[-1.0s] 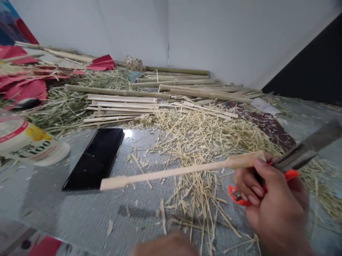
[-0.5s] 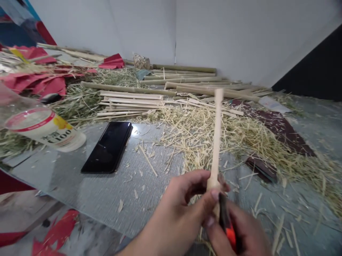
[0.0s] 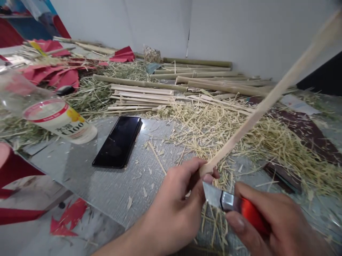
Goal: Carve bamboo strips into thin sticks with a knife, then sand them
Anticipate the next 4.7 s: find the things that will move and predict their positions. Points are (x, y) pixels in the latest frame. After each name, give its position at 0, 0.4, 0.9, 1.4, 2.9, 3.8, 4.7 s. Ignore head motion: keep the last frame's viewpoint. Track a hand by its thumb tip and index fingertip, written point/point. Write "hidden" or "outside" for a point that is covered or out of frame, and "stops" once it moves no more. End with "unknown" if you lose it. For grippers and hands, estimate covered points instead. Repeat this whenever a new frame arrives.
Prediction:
pale carved bamboo strip: (258, 114) (257, 145) (254, 150) (253, 140) (248, 144) (240, 140) (245, 141)
orange-handled utility knife: (259, 193) (240, 198) (240, 197) (241, 196) (236, 198) (235, 198) (251, 191)
left hand: (214, 173)/(219, 187) (210, 189)/(214, 182) (227, 196)/(222, 207) (227, 195)/(216, 199) (229, 206)/(220, 208) (231, 195)/(214, 201) (217, 178)/(220, 199)

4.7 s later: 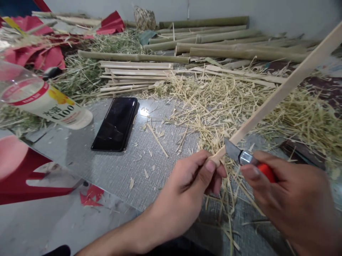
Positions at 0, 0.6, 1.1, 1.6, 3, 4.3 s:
pale carved bamboo strip: (265, 109) (265, 116) (269, 120) (257, 103) (267, 109) (270, 119)
orange-handled utility knife: (264, 171) (249, 180) (247, 179) (250, 176) (289, 171) (250, 183)
left hand: (223, 158)/(225, 180) (226, 184)/(225, 187) (243, 186)/(237, 194) (257, 189)/(208, 188) (226, 166)/(234, 184) (213, 174)/(208, 205)
right hand: (240, 167)/(252, 179) (224, 180)/(233, 166) (222, 186)/(242, 178) (222, 180)/(250, 184) (263, 168)/(279, 191) (221, 184)/(247, 178)

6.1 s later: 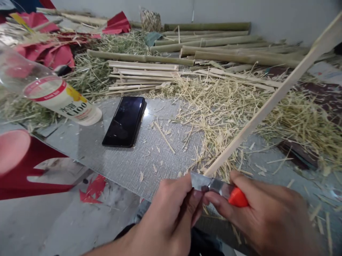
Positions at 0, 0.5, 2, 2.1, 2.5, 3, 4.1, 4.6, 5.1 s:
pale carved bamboo strip: (255, 122) (230, 124) (227, 128) (239, 127) (247, 142) (224, 135) (208, 132) (254, 136) (228, 131)
orange-handled utility knife: (237, 197) (276, 192) (249, 207) (237, 211) (239, 199) (274, 199) (274, 205) (235, 206) (262, 212)
left hand: (209, 193)/(199, 218) (193, 187)/(190, 217) (191, 183)/(189, 212) (199, 186)/(197, 215) (201, 194)/(197, 219) (181, 185)/(183, 211) (186, 182)/(188, 206) (201, 201)/(203, 223) (183, 187)/(183, 217)
right hand: (206, 196)/(228, 193) (252, 187)/(267, 197) (223, 207)/(245, 211) (207, 211)/(231, 215) (213, 198)/(242, 204) (257, 198)/(267, 205) (251, 204)/(264, 206) (205, 207)/(229, 200) (239, 206)/(263, 212)

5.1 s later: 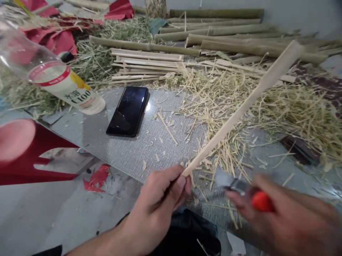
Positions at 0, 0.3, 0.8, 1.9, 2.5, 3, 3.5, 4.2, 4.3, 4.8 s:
pale carved bamboo strip: (232, 122) (254, 123) (235, 119) (229, 130) (209, 130) (261, 132) (194, 142) (246, 133) (242, 131) (193, 130)
orange-handled utility knife: (260, 200) (229, 193) (239, 200) (252, 202) (243, 200) (236, 199) (270, 205) (236, 195) (240, 194) (274, 193)
left hand: (185, 175)/(184, 202) (198, 184)/(197, 212) (191, 180)/(189, 208) (191, 179)/(191, 206) (177, 181)/(170, 208) (198, 190)/(196, 213) (189, 184)/(195, 199) (198, 189)/(194, 212) (199, 188)/(195, 212) (182, 175)/(193, 174)
right hand: (239, 193)/(261, 200) (201, 192)/(222, 186) (217, 200)/(240, 205) (232, 198)/(253, 205) unknown

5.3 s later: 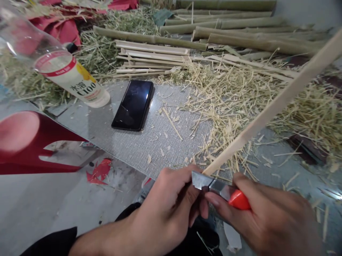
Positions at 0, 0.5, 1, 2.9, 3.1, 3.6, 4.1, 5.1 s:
pale carved bamboo strip: (251, 130) (260, 138) (249, 122) (224, 120) (238, 125) (255, 141) (213, 123) (204, 124)
orange-handled utility knife: (238, 199) (249, 194) (240, 197) (253, 201) (241, 198) (248, 194) (269, 195) (255, 196)
left hand: (203, 182)/(205, 211) (204, 181)/(198, 210) (201, 178)/(199, 207) (192, 176)/(196, 196) (199, 181)/(199, 204) (198, 187)/(202, 211) (195, 179)/(204, 190) (182, 172)/(189, 191)
right hand: (210, 197)/(232, 193) (228, 194)/(243, 193) (215, 194)/(239, 202) (230, 197)/(252, 204) (209, 195)/(234, 201) (219, 192)/(240, 190) (249, 203)/(263, 202) unknown

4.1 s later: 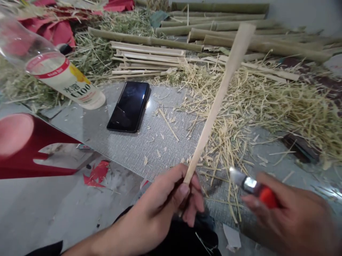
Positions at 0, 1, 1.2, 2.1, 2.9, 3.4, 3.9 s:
pale carved bamboo strip: (209, 124) (201, 125) (216, 116) (221, 123) (207, 132) (251, 129) (215, 135)
orange-handled utility knife: (266, 196) (252, 197) (250, 197) (253, 195) (244, 197) (237, 198) (277, 192)
left hand: (192, 180)/(201, 191) (180, 174)/(186, 193) (192, 173)/(197, 196) (197, 177)/(203, 194) (180, 174)/(179, 199) (200, 190)/(204, 212) (187, 183)/(197, 195)

